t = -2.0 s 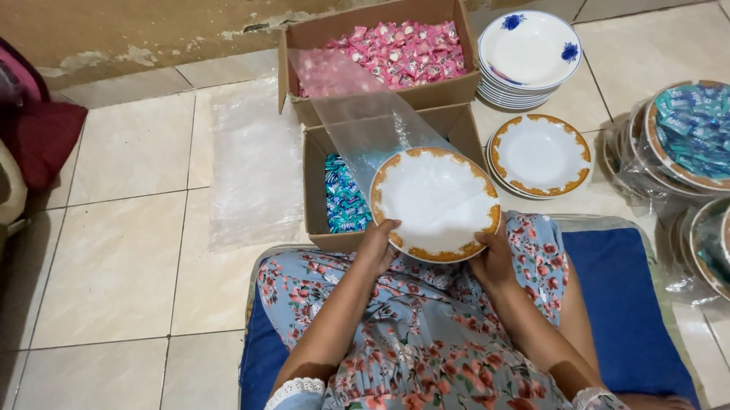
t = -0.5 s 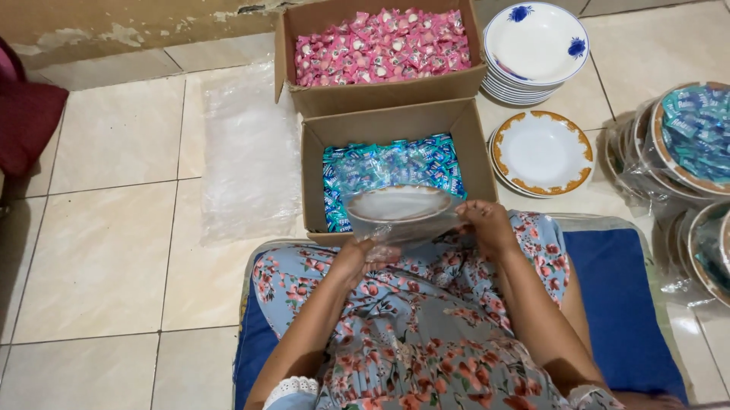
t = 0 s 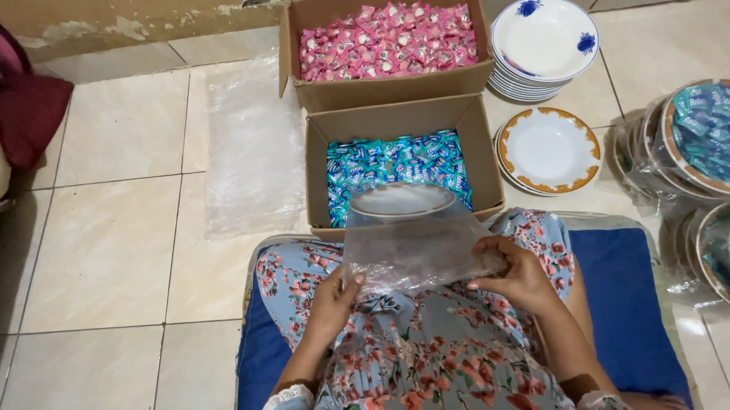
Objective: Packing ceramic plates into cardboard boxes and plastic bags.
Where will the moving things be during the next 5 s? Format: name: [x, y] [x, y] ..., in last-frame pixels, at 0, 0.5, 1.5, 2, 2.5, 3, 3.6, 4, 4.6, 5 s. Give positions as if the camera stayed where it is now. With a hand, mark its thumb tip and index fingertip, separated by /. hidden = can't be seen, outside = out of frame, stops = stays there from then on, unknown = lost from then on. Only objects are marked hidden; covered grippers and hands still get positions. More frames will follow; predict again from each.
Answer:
clear plastic bag: [411, 240] [416, 245] [413, 231] [410, 229] [406, 230] [410, 222] [408, 222] [408, 225] [411, 218] [408, 215]
left hand: [362, 275]/[360, 260] [380, 298]/[366, 272] [368, 246]/[370, 263] [366, 243]/[355, 234] [346, 246]/[344, 234] [367, 236]/[369, 245] [356, 234]/[353, 228] [358, 246]/[355, 235] [355, 225]/[361, 225] [347, 211]/[353, 221]
right hand: [470, 285]/[476, 253] [481, 271]/[486, 271] [488, 221]/[486, 222] [455, 252]/[465, 229] [467, 259]/[456, 254] [476, 211]/[471, 211] [464, 229]/[463, 223] [468, 236]/[466, 226] [478, 207]/[488, 202] [469, 206]/[480, 191]

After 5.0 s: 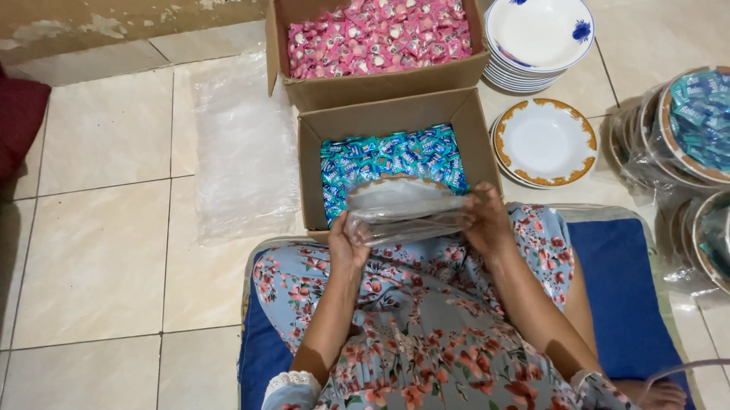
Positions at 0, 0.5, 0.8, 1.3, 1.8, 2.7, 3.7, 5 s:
white plate with orange patterned rim: [400, 199] [400, 198] [400, 198] [400, 198] [403, 196] [403, 194] [399, 178] [400, 175]
clear plastic bag: [406, 213] [406, 213] [404, 217] [409, 205] [407, 199] [408, 201] [399, 177] [400, 174]
left hand: [344, 211]/[351, 221] [350, 230]/[346, 220] [350, 222]/[348, 215] [365, 214]/[365, 225] [350, 205]/[347, 204] [363, 205]/[362, 198] [337, 173]/[337, 178] [348, 173]/[347, 174]
right hand: [468, 202]/[478, 186] [472, 223]/[475, 211] [462, 241]/[460, 230] [469, 188]/[469, 179] [455, 187]/[472, 170] [460, 187]/[460, 183] [457, 149]/[460, 145] [451, 156]/[448, 145]

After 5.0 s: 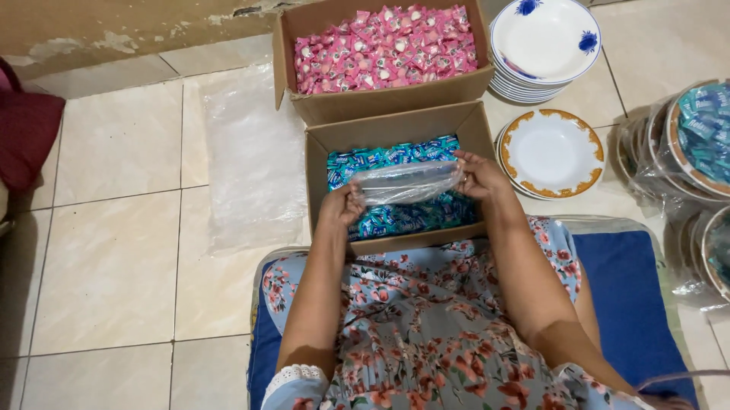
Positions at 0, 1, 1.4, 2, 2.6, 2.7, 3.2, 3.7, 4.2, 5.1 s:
left hand: [355, 183]/[354, 184] [361, 190]/[360, 193] [355, 189]/[356, 200] [361, 182]/[358, 188] [369, 193]/[362, 194] [371, 202]/[362, 197] [371, 215]/[382, 200] [355, 242]/[356, 220] [353, 225]/[353, 230] [346, 216]/[339, 216]
right hand: [459, 165]/[455, 153] [463, 177]/[460, 166] [471, 175]/[473, 166] [457, 165]/[465, 148] [446, 182]/[447, 176] [445, 187]/[448, 183] [443, 191]/[428, 187] [459, 211]/[451, 200] [464, 216]/[463, 214] [462, 190]/[461, 185]

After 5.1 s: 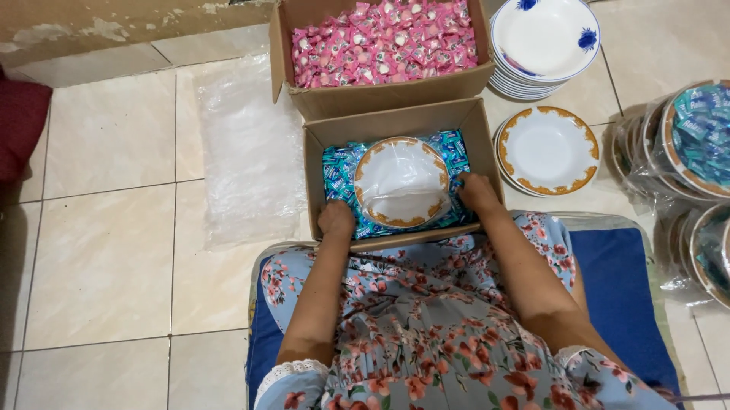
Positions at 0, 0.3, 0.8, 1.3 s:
blue wrapped candies: [335, 202] [339, 197] [337, 193] [392, 207]
left hand: [342, 211]/[335, 211] [344, 202]/[342, 201] [338, 194]/[334, 191] [391, 211]/[393, 200]
right hand: [458, 186]/[457, 180] [458, 182]/[457, 175] [462, 176]/[459, 172] [456, 172]/[458, 164]

